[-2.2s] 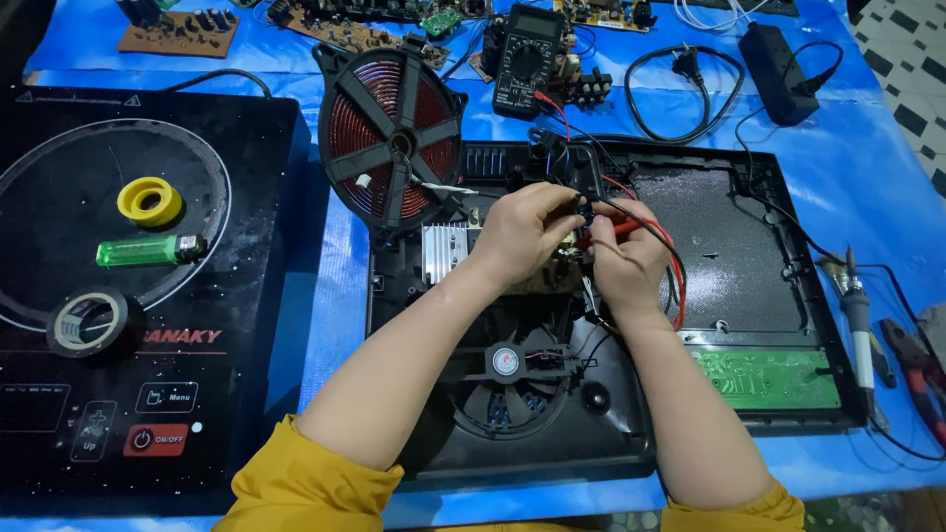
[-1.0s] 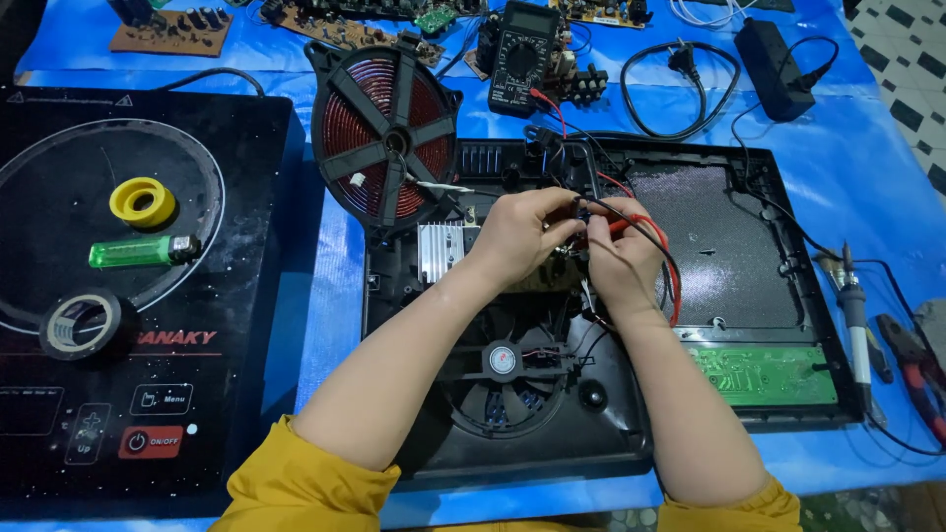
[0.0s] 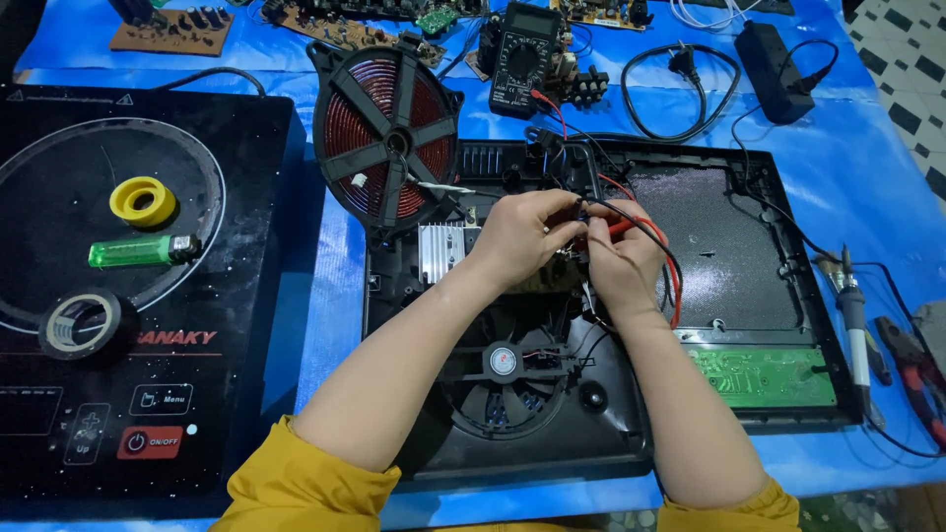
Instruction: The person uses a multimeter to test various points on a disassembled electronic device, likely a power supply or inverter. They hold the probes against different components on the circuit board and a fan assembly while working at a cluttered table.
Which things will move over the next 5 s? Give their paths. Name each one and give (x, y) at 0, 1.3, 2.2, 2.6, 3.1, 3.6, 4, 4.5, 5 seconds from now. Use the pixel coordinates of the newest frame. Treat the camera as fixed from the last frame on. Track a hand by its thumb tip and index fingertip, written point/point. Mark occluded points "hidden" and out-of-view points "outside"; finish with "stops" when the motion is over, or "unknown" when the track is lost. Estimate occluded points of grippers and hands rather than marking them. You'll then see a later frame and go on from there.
red multimeter probe: (618, 228) (616, 226) (624, 228) (610, 232) (608, 232) (599, 236) (600, 235) (599, 267) (601, 276)
black multimeter probe: (571, 210) (571, 211) (574, 211) (573, 210) (564, 204) (548, 189) stops
left hand: (577, 222)/(583, 202) (578, 222)/(586, 194) (577, 221)/(584, 195) (579, 223)/(586, 197) (565, 212)/(573, 189) (555, 200)/(559, 182) (554, 200)/(558, 184) (558, 206)/(565, 184) (557, 201)/(564, 179)
right hand: (602, 215)/(593, 207) (598, 213)/(595, 205) (606, 211)/(601, 204) (586, 220)/(586, 213) (581, 221)/(579, 216) (578, 218)/(576, 213) (577, 217)/(575, 213) (579, 265)/(571, 257) (578, 268)/(570, 260)

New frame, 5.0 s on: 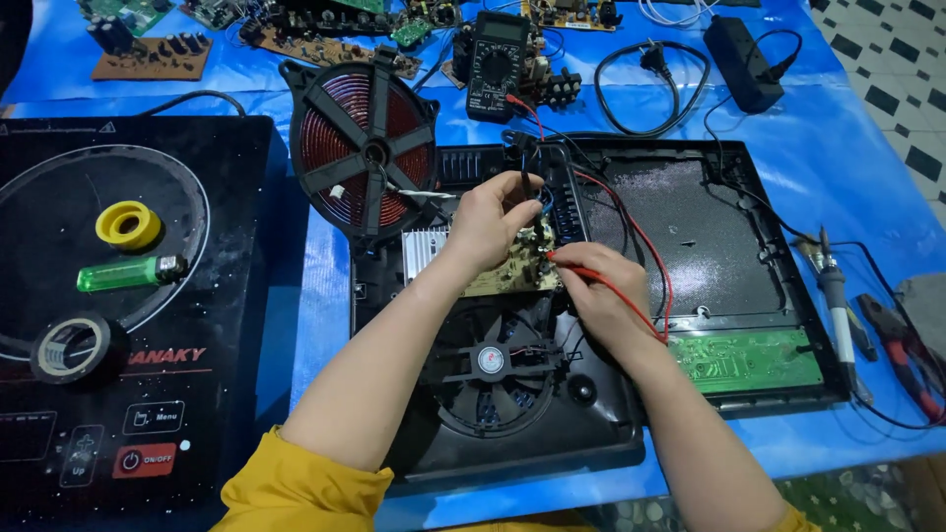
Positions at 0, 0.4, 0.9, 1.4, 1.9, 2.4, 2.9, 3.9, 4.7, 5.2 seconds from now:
red multimeter probe: (581, 270) (593, 267) (585, 272) (587, 268) (587, 273) (593, 265) (591, 266) (588, 269) (600, 267) (592, 270)
black multimeter probe: (526, 188) (547, 202) (546, 202) (549, 212) (549, 212) (546, 202) (546, 205) (545, 210) (560, 223) (562, 222)
left hand: (535, 200)/(540, 178) (548, 214)/(555, 190) (547, 211)/(551, 190) (554, 217)/(558, 197) (555, 221)/(559, 203) (548, 212)/(553, 193) (551, 213)/(556, 196) (550, 219)/(551, 205) (567, 232)/(570, 215) (568, 233)/(570, 218)
right hand: (558, 264)/(550, 257) (573, 261)/(568, 256) (565, 263)/(556, 261) (566, 263)/(562, 260) (564, 264)/(557, 261) (573, 260)/(570, 254) (570, 259)/(568, 256) (564, 262)/(561, 259) (580, 258)/(575, 257) (570, 260)/(566, 256)

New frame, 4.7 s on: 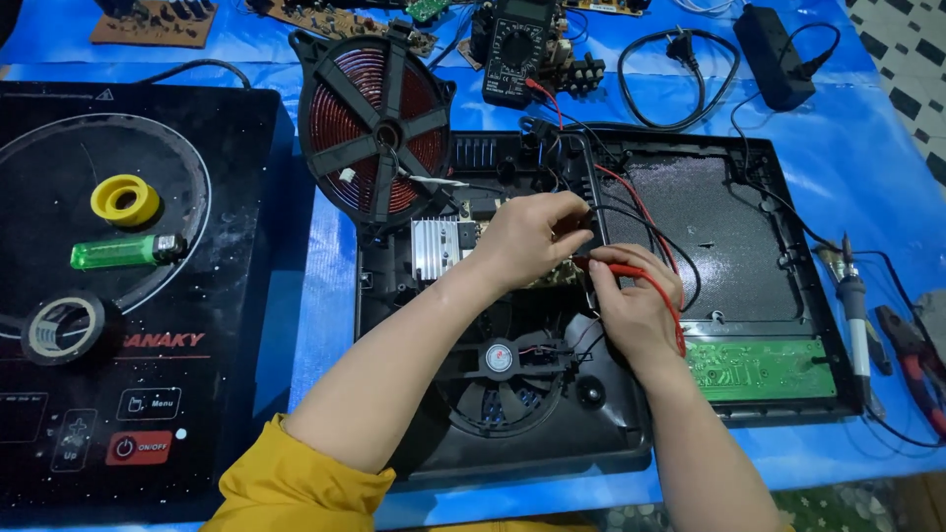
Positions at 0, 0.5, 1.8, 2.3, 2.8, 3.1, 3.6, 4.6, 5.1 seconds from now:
red multimeter probe: (616, 267) (608, 270) (610, 264) (610, 265) (611, 265) (612, 264) (603, 272) (599, 276) (594, 276)
black multimeter probe: (578, 220) (579, 218) (586, 199) (591, 194) (595, 194) (593, 195) (586, 202) (562, 191) (565, 201)
left hand: (584, 230)/(588, 212) (585, 231)/(587, 214) (584, 213)/(591, 184) (589, 207)/(594, 183) (591, 211)/(598, 189) (592, 212)/(598, 190) (583, 215)/(591, 198) (559, 202)/(566, 182) (564, 223)/(572, 200)
right hand: (596, 258)/(591, 256) (586, 259)/(582, 255) (590, 256)/(586, 249) (588, 258)/(584, 252) (589, 256)/(585, 250) (593, 255)/(590, 250) (580, 262)/(578, 257) (577, 266)/(579, 261) (586, 265)/(581, 266)

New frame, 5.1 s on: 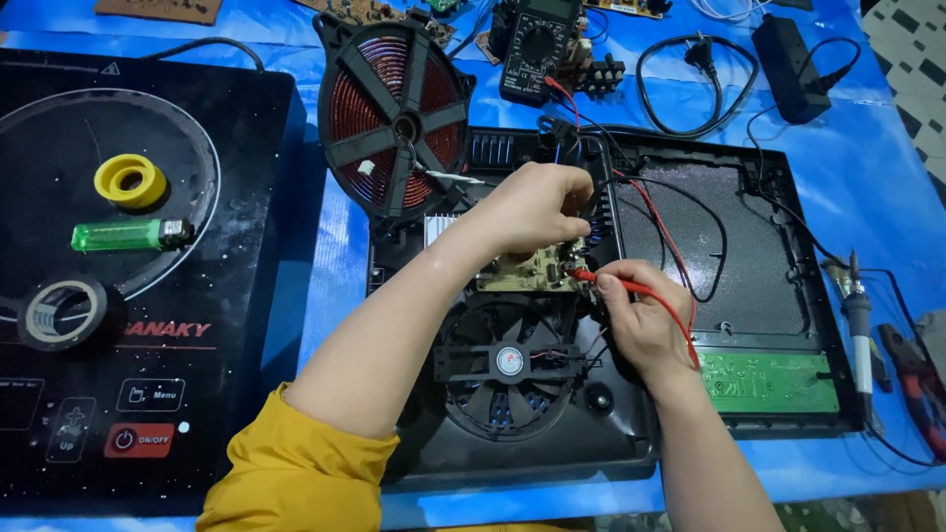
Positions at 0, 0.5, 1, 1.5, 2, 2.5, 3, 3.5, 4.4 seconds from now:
right hand: (603, 271)/(598, 272) (592, 274)/(591, 276) (590, 279)/(583, 278) (580, 282)/(576, 279) (581, 282)/(574, 280) (581, 280)/(575, 276) (580, 279)/(572, 274) (579, 278)/(572, 274) (584, 283)/(577, 282)

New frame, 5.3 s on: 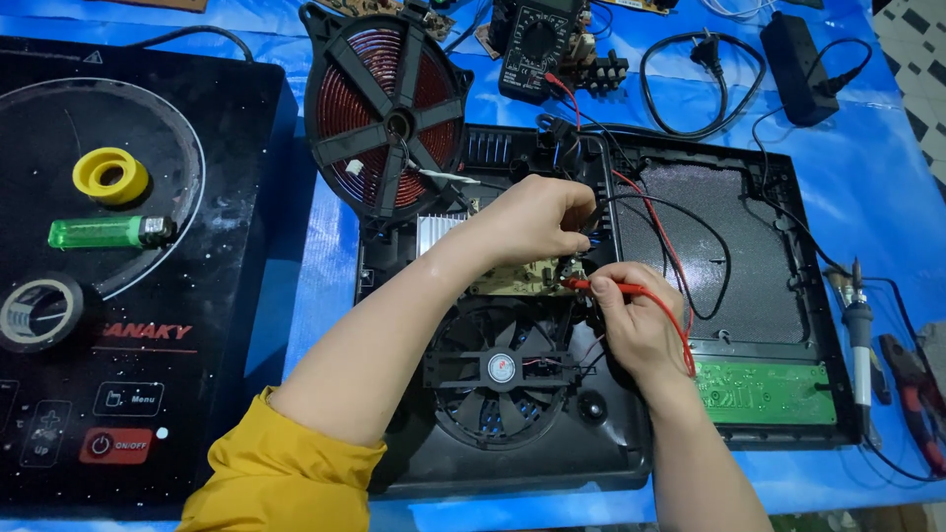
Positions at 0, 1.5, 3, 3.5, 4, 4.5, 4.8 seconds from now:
red multimeter probe: (606, 287) (611, 291) (615, 288) (614, 287) (628, 281) stops
right hand: (599, 273)/(593, 280) (613, 272)/(601, 287) (616, 269)/(605, 280) (614, 270)/(603, 282) (633, 266)/(622, 272) stops

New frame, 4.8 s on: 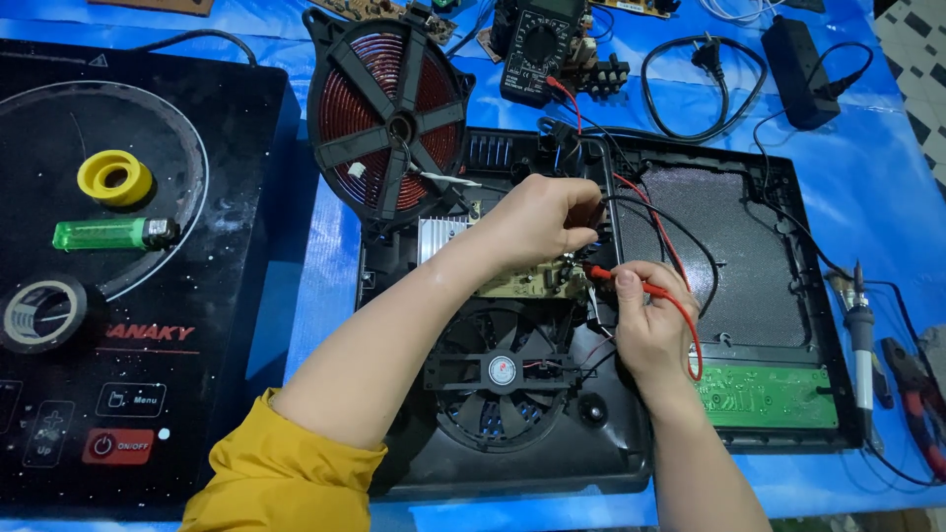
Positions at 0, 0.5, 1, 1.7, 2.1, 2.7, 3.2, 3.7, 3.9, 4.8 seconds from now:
red multimeter probe: (627, 282) (624, 281) (623, 282) (620, 281) (614, 281) (592, 292) (589, 293) (585, 295) (585, 296) (593, 296)
black multimeter probe: (596, 211) (596, 211) (591, 208) (590, 207) (583, 193) (571, 204) stops
left hand: (590, 234)/(602, 214) (591, 233)/(604, 210) (589, 228)/(601, 203) (588, 226)/(599, 203) (579, 216)/(591, 194) (567, 225)/(577, 206) (564, 229)/(574, 209) (567, 231)/(573, 210) stops
right hand: (627, 267)/(617, 271) (624, 266)/(614, 271) (626, 269)/(616, 271) (618, 269)/(611, 271) (607, 276)/(610, 272) (576, 287)/(574, 278) (572, 289)/(569, 279) stops

